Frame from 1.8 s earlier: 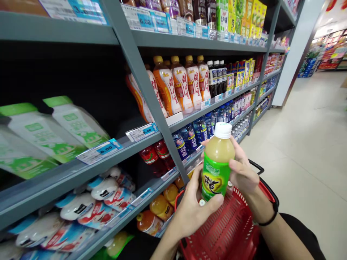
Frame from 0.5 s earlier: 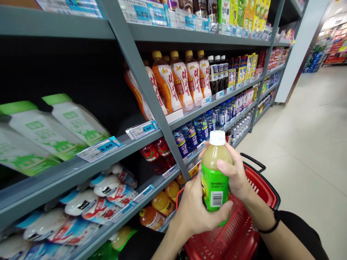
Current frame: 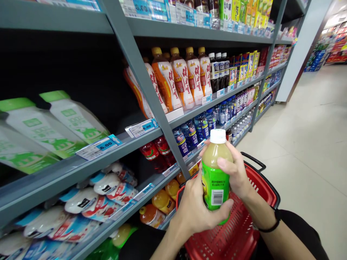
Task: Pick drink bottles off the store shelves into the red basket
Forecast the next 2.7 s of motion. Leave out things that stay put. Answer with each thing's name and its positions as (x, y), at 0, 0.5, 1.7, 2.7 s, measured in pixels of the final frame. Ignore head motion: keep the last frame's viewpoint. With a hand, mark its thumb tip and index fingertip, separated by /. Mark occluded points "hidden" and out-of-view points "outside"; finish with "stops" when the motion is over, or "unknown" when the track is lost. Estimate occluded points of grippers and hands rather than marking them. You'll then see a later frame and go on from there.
green-label juice bottle with white cap: (216, 176) (216, 177) (218, 175) (223, 157)
left hand: (229, 199)/(218, 186) (228, 199)/(217, 188) (229, 238)/(218, 164) (226, 201)/(215, 157)
right hand: (215, 159)/(206, 144) (215, 160)/(206, 146) (220, 148)/(216, 138) (229, 130)/(222, 135)

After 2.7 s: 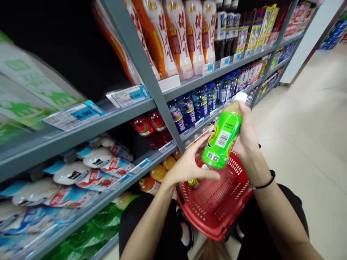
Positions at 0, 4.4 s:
green-label juice bottle with white cap: (224, 133) (203, 183)
left hand: (224, 176)/(215, 134) (135, 164)/(116, 149)
right hand: (236, 101)/(225, 109) (179, 143)/(174, 133)

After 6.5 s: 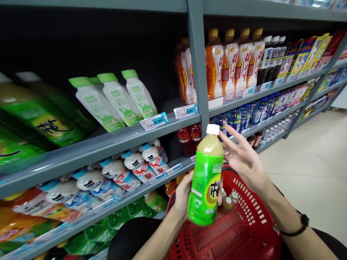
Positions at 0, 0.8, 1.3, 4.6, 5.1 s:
green-label juice bottle with white cap: (207, 177) (247, 200) (246, 201) hidden hidden
green-label juice bottle with white cap: (46, 117) (46, 117) (46, 117) (30, 112) (53, 116)
right hand: (226, 161)/(224, 127) (263, 197)/(222, 148) (259, 192)/(216, 144) unknown

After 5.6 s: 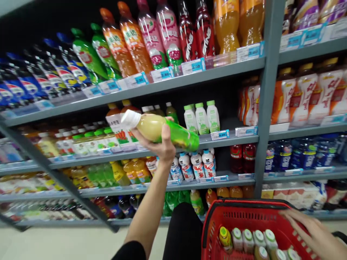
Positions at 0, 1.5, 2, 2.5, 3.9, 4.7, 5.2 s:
green-label juice bottle with white cap: (162, 131) (252, 170) (253, 177) (262, 182) (250, 187) (255, 195) (267, 234)
left hand: (169, 124)/(147, 112) (251, 169)/(238, 149) (248, 169)/(244, 153) (253, 172)/(254, 162) (266, 197)/(250, 159) (264, 202)/(253, 166) (265, 249)/(266, 223)
right hand: (280, 214)/(273, 211) (275, 184)/(266, 195) (283, 189)/(255, 199) (279, 187)/(252, 193) (252, 231)/(250, 212) (260, 232)/(258, 225) (306, 228)/(308, 222)

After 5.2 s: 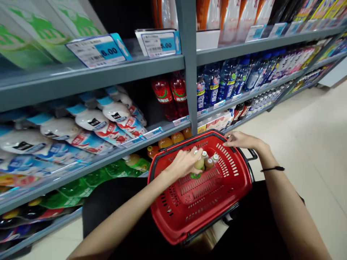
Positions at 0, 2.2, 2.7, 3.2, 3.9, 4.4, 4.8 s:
green-label juice bottle with white cap: (198, 165) hidden hidden (190, 173) stops
green-label juice bottle with white cap: hidden hidden hidden hidden (172, 134) (141, 173) (156, 169)

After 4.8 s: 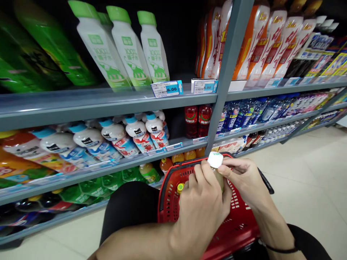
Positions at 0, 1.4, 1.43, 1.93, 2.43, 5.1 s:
green-label juice bottle with white cap: (211, 181) (216, 154) (215, 152) (213, 157) (207, 153) hidden
left hand: (221, 180)/(214, 170) (195, 126)/(201, 130) (196, 126)/(201, 130) (207, 138)/(209, 150) (193, 127)/(203, 134) outside
right hand: (213, 168)/(211, 167) (240, 155)/(211, 178) (242, 155)/(210, 177) (222, 151)/(206, 144) (220, 150)/(200, 162) unknown

